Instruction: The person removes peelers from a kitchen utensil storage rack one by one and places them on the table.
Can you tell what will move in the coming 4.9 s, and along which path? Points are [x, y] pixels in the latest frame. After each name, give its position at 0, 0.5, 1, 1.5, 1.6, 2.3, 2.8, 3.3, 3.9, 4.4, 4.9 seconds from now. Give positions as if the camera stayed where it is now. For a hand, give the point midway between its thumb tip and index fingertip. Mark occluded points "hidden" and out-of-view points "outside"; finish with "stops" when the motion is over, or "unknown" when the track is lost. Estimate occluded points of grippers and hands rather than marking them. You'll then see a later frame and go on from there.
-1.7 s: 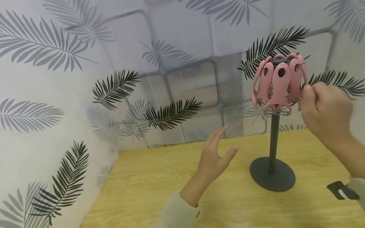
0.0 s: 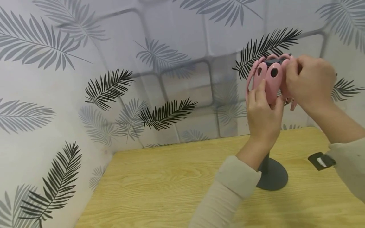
pink peeler: [273, 86] [269, 86] [252, 89] [235, 97] [232, 99] [202, 120] [186, 134] [171, 145] [157, 156] [154, 163] [153, 169]
black rotating utensil rack: [266, 161] [267, 151] [269, 122] [269, 121] [268, 121] [269, 120] [270, 121] [272, 120] [274, 120] stops
left hand: [266, 89] [262, 88] [247, 93] [232, 99] [230, 101] [201, 120] [187, 132] [173, 145] [160, 155] [157, 163] [155, 168]
right hand: [285, 71] [286, 70] [287, 69] [288, 69] [287, 69] [288, 69] [289, 68] [292, 68] [298, 65] stops

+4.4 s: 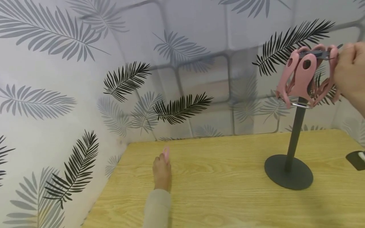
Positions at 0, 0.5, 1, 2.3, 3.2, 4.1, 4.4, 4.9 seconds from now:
pink peeler: [167, 156] [165, 162] [165, 165] hidden [162, 172] stops
black rotating utensil rack: [298, 118] [299, 118] [299, 118] [299, 117] [300, 119] [300, 128] [297, 141] [297, 140]
left hand: [169, 156] [167, 161] [167, 163] [170, 151] [228, 105] [294, 86] [297, 82] [297, 79]
right hand: [333, 59] [333, 57] [336, 56] [336, 58] [329, 63] [322, 69] stops

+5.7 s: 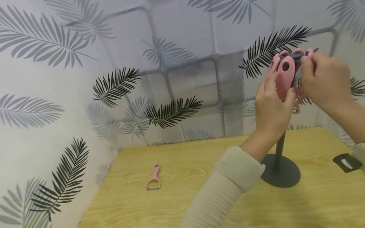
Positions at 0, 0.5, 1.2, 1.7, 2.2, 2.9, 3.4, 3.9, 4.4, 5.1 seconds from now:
pink peeler: [285, 79] [277, 82] [234, 105] [206, 123] [195, 133] [183, 149] [178, 159] [176, 162] [176, 165] [175, 166]
black rotating utensil rack: [281, 139] [283, 124] [283, 119] [283, 117] [284, 118] [285, 117] [287, 116] [288, 116] [288, 116] [285, 117]
left hand: [278, 82] [271, 84] [232, 106] [206, 122] [195, 131] [183, 147] [179, 156] [177, 160] [176, 162] [176, 164]
right hand: [299, 70] [298, 69] [297, 68] [296, 67] [298, 68] [299, 68] [307, 64] [309, 61] stops

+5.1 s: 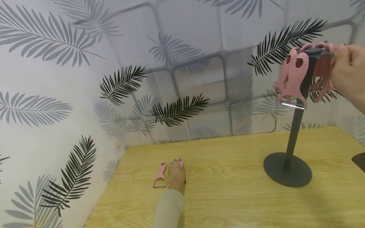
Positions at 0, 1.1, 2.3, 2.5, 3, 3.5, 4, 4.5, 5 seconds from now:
pink peeler: [181, 165] [182, 171] stops
pink peeler: [296, 77] [296, 77] [296, 77] [296, 77] [296, 77] [315, 75] [313, 73] [300, 77] [262, 98]
left hand: [182, 162] [182, 155] [242, 111] [257, 105] [284, 91] [292, 86] [289, 86] [277, 90] [251, 106]
right hand: [327, 60] [323, 60] [323, 60] [323, 60] [322, 58] [321, 60] [321, 61] [321, 61] [319, 64]

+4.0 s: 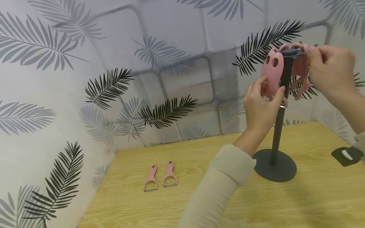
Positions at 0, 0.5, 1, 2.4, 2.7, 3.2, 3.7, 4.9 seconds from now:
pink peeler: [274, 76] [263, 81] [238, 99] [201, 141] [194, 147] [192, 153] [190, 158] [189, 165]
left hand: [269, 86] [258, 90] [236, 105] [201, 142] [195, 147] [192, 153] [191, 158] [191, 166]
right hand: [298, 61] [297, 61] [295, 64] [288, 67] [289, 66] stops

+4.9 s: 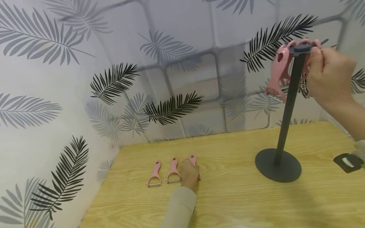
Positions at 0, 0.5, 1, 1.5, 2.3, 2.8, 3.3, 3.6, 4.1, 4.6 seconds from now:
pink peeler: [277, 72] [277, 72] [277, 72] [277, 72] [277, 72] [278, 72] [278, 72] [276, 72] [259, 78] [225, 106]
left hand: [195, 163] [194, 162] [196, 144] [224, 121] [268, 91] [274, 83] [274, 85] [271, 84] [256, 89] [226, 112]

